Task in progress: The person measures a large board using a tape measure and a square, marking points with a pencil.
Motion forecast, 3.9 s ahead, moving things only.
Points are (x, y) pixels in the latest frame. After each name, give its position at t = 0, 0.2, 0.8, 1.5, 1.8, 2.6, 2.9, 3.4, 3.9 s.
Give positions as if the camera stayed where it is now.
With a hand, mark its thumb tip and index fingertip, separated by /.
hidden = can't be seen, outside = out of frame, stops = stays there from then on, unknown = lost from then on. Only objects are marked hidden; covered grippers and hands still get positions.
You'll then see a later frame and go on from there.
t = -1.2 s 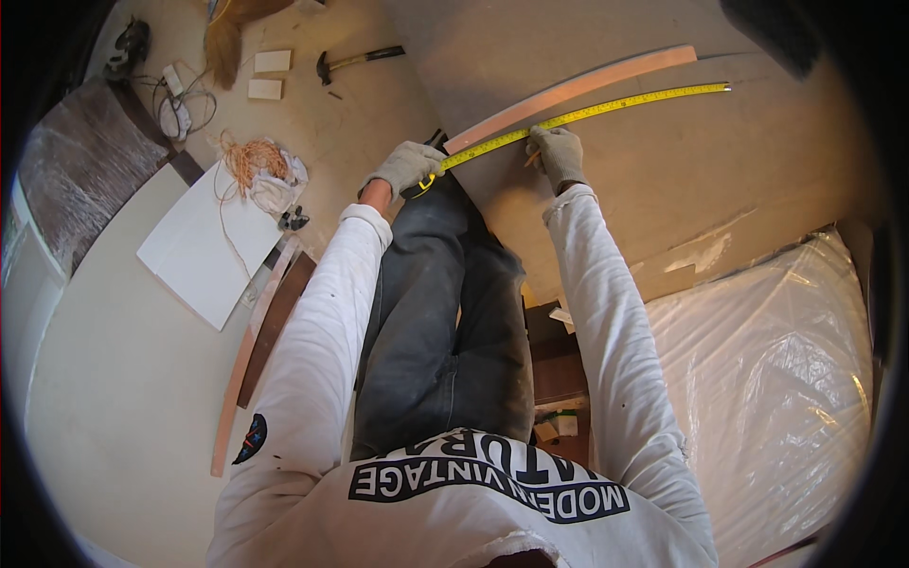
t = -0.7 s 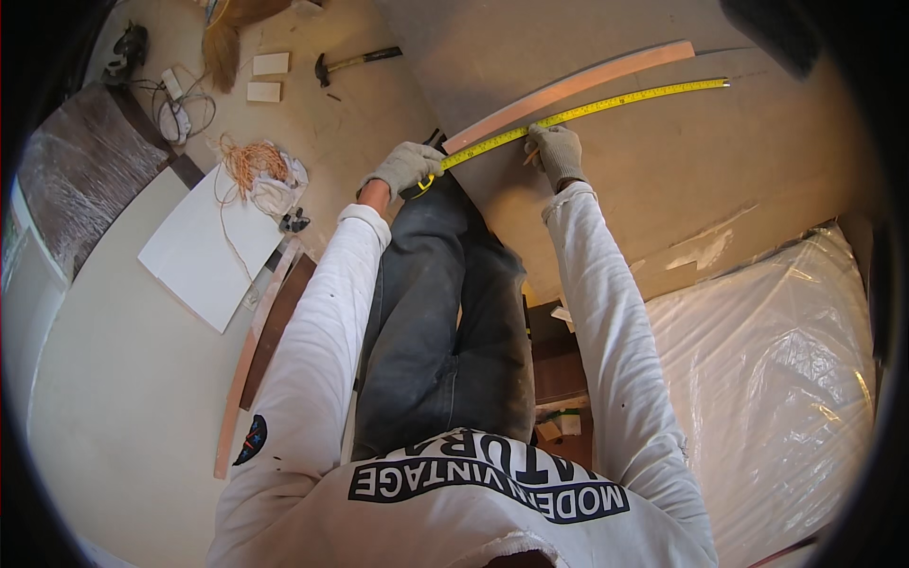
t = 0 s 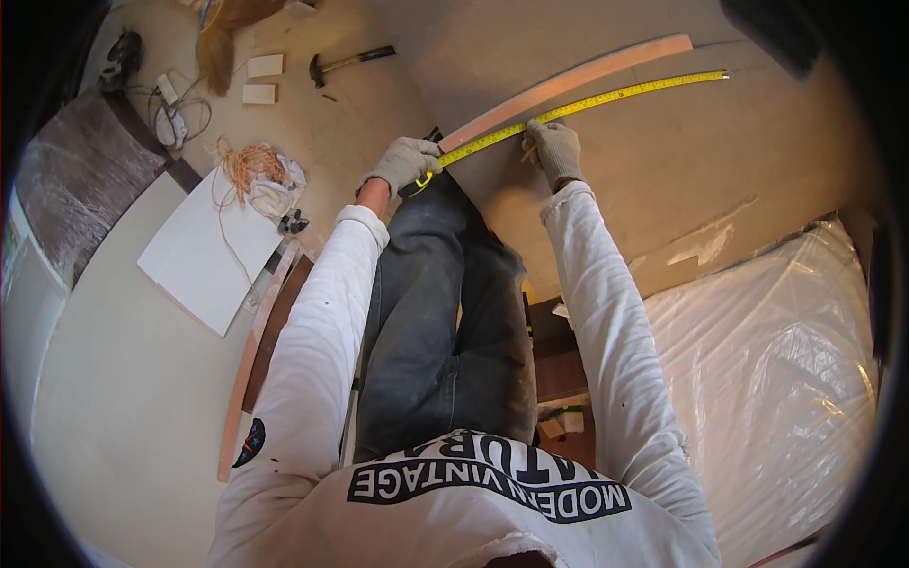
yellow tape measure: (554, 114) (555, 112) (555, 113) (559, 113) (582, 101) stops
pencil: (528, 152) (528, 152) (528, 153) (697, 145) (740, 104) (724, 62) (720, 62) (716, 59) (727, 106)
right hand: (530, 121)/(530, 138) (530, 121)/(530, 137) (529, 122)/(530, 137) (709, 137)/(700, 133) (746, 103)/(740, 107) (730, 56)/(728, 63) (722, 55)/(724, 63) (720, 70)/(718, 59) (733, 105)/(725, 106)

